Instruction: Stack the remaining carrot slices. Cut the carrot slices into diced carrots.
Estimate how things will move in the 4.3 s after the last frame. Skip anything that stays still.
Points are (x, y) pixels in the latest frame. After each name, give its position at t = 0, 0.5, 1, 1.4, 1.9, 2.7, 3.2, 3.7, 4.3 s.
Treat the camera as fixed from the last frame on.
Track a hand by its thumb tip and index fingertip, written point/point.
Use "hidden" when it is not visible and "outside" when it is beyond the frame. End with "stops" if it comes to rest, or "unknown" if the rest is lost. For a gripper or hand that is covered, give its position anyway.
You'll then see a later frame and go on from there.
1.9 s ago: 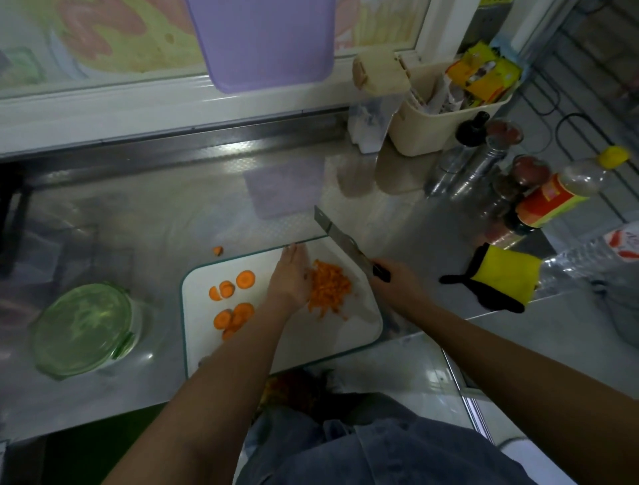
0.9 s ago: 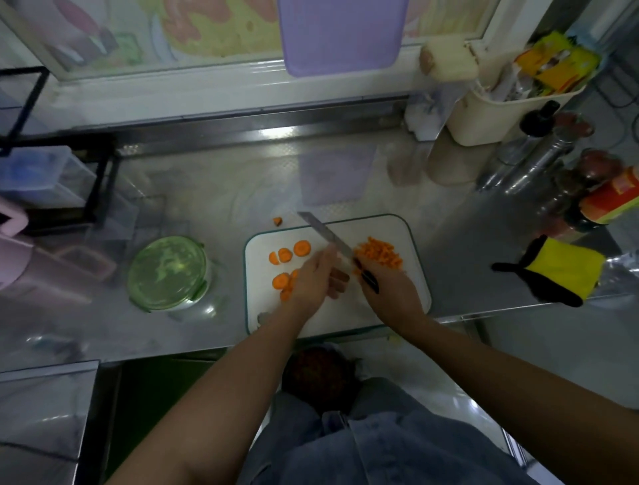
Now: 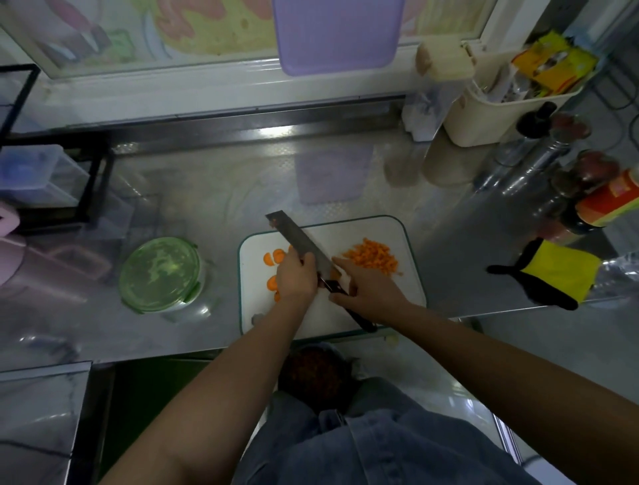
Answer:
cleaver with black handle: (316, 262) (330, 265) (337, 266) (343, 255) (334, 252) (334, 249) (334, 249) (360, 255) (349, 263)
round carrot slice stack: (297, 249) (297, 249) (297, 249) (297, 249) (297, 249) (298, 249) (298, 251) (319, 270) (334, 288)
left hand: (305, 254)/(307, 259) (290, 279)/(293, 273) (285, 285)/(288, 273) (286, 268)/(282, 260) (294, 280)/(286, 267) (291, 245)/(290, 243) (298, 252)/(290, 244) (323, 276)/(308, 270) (332, 284)/(321, 274)
right hand: (330, 293)/(333, 257) (334, 277)/(333, 289) (341, 282)/(340, 288) (346, 265)/(342, 273) (338, 259)/(337, 265) (339, 261)/(337, 268) (339, 259)/(344, 267) (368, 266)/(370, 262) (363, 280)/(361, 266)

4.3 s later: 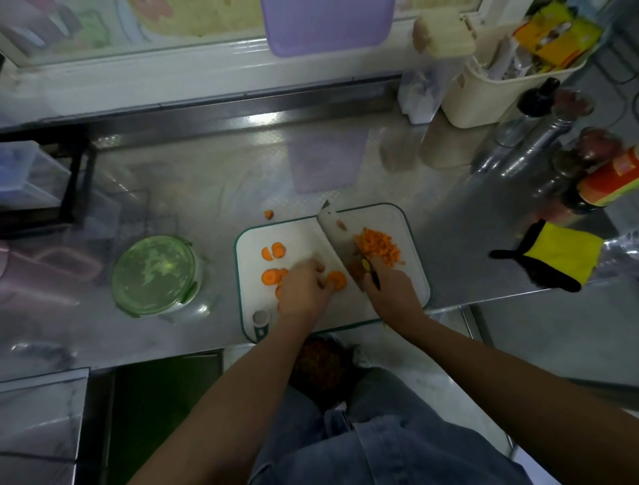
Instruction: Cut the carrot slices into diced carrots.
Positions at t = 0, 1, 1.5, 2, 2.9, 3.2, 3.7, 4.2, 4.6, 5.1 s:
cleaver with black handle: (350, 255) (344, 269) (341, 263) (336, 266) (334, 268) (338, 260) (330, 269) (332, 265) stops
left hand: (333, 277)/(322, 267) (333, 279)/(330, 288) (331, 284)/(327, 289) (333, 274)/(330, 287) (335, 280)/(329, 287) (330, 272)/(326, 285) (330, 274)/(325, 282) (329, 276)/(325, 282) (326, 281)/(328, 292) (311, 237)/(321, 261)
right hand: (365, 272)/(363, 257) (357, 283)/(362, 286) (353, 275)/(361, 282) (350, 281)/(355, 283) (348, 283)/(352, 283) (350, 274)/(355, 277) (345, 284)/(350, 286) (344, 283)/(347, 269) (347, 279)/(352, 277) (349, 278)/(349, 265)

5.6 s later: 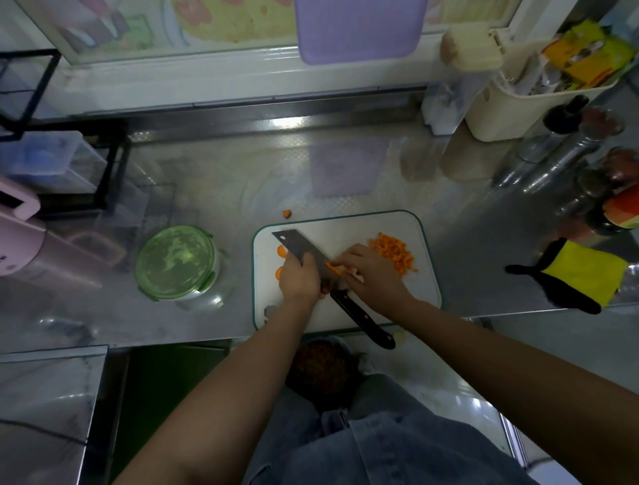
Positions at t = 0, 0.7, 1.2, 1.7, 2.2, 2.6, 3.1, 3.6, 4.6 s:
cleaver with black handle: (321, 275) (328, 246) (369, 245) (365, 247) (372, 249) (362, 256) (363, 257) (360, 254) (360, 249)
round carrot slice stack: (346, 285) (346, 285) (353, 280) (353, 271) (356, 270) (352, 269) (353, 270) (350, 269) (346, 270)
left hand: (305, 250)/(308, 254) (312, 233)/(309, 234) (349, 289)/(356, 253) (346, 274)/(347, 260) (352, 269)/(346, 267) (346, 270)/(345, 272) (340, 267)/(344, 268) (347, 270)/(346, 267) (342, 269)/(343, 268)
right hand: (341, 274)/(333, 265) (344, 280)/(345, 250) (379, 270)/(381, 273) (373, 274)/(377, 278) (380, 272)/(386, 271) (372, 278)/(376, 272) (374, 279)/(377, 275) (371, 279)/(375, 272) (369, 274)/(372, 264)

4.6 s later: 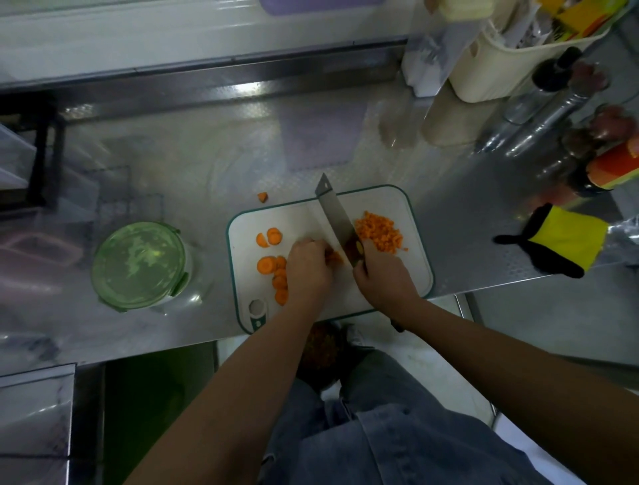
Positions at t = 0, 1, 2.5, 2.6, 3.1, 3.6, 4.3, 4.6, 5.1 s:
cleaver with black handle: (346, 233) (340, 236) (325, 244) (324, 244) (326, 239) (318, 242) (326, 240) (324, 246) (317, 241)
round carrot slice stack: (333, 257) (328, 258) (323, 263) (321, 262) (322, 262) (319, 263) (322, 264) (319, 267) (317, 263)
left hand: (328, 255)/(329, 253) (327, 257)/(323, 248) (324, 262)/(322, 263) (322, 263)/(321, 263) (319, 261)/(317, 261) (320, 260)/(315, 266) (322, 266)/(312, 263) (314, 267)/(310, 268) (312, 268)/(311, 269)
right hand: (358, 259)/(360, 248) (353, 262)/(356, 254) (336, 268)/(337, 249) (337, 266)/(338, 250) (339, 263)/(343, 256) (334, 264)/(333, 252) (341, 264)/(343, 254) (339, 269)/(339, 255) (334, 264)/(335, 256)

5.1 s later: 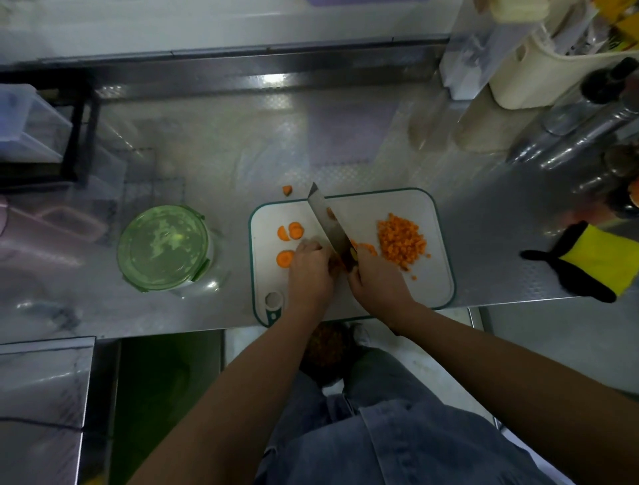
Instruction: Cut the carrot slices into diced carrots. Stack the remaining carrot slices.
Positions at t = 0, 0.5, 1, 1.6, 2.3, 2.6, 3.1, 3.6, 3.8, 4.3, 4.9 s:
cleaver with black handle: (339, 239) (344, 244) (337, 241) (345, 247) (405, 236) (425, 229) (418, 227) (403, 216) (365, 228) (357, 243) (355, 253)
pile of diced carrot: (401, 240) (401, 240) (401, 240) (401, 240) (401, 240) (399, 246) (404, 253) (421, 254) (421, 254) (413, 240) (405, 235)
round carrot slice stack: (337, 262) (339, 262) (345, 255) (363, 247) hidden hidden hidden hidden hidden hidden hidden
left hand: (331, 265)/(330, 267) (329, 268)/(330, 270) (331, 263)/(329, 268) (314, 264)/(318, 264) (365, 264)/(375, 242) (385, 257)/(391, 233) (377, 254)/(385, 217) (382, 220)/(387, 233) (356, 227)/(367, 228) (342, 231)/(355, 239) (340, 236)/(350, 249)
right hand: (354, 264)/(356, 256) (354, 269)/(358, 259) (348, 268)/(351, 254) (355, 270)/(357, 259) (400, 248)/(398, 247) (417, 240)/(415, 248) (417, 239)/(412, 240) (404, 240)/(409, 242) (380, 265)/(378, 240) (393, 255)/(378, 227) (386, 248)/(377, 227)

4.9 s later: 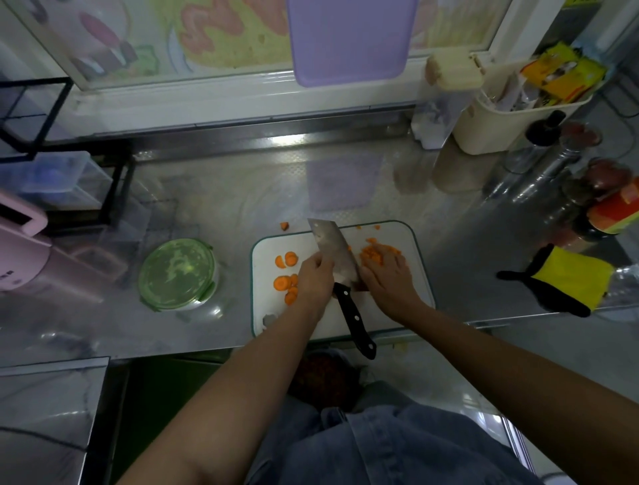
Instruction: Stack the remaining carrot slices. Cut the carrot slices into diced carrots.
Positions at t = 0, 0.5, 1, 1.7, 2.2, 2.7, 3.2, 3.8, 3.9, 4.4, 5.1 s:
cleaver with black handle: (339, 272) (336, 279) (313, 259) (328, 265) (330, 264) (328, 263) (351, 274) (349, 277) (350, 277) (350, 276) (345, 270)
round carrot slices: (283, 283) (283, 283) (284, 284) (285, 286) (282, 283) (281, 272) (332, 284) (334, 287) (338, 288) stops
left hand: (327, 258)/(334, 268) (324, 262)/(330, 274) (302, 263)/(308, 258) (277, 287)/(277, 281) (281, 287)/(276, 278) (285, 268)/(278, 272) (333, 280)/(327, 283) (331, 282)/(326, 283) (332, 283)/(329, 283) (339, 284)/(334, 288) (338, 284)/(334, 289)
right hand: (364, 266)/(360, 252) (357, 262)/(359, 258) (325, 280)/(323, 266) (338, 281)/(340, 274) (339, 282)/(341, 280) (339, 280)/(340, 278) (365, 290)/(368, 289) (360, 297)/(364, 295) (361, 299)/(365, 296) (360, 287)/(358, 275) (355, 285)/(356, 268)

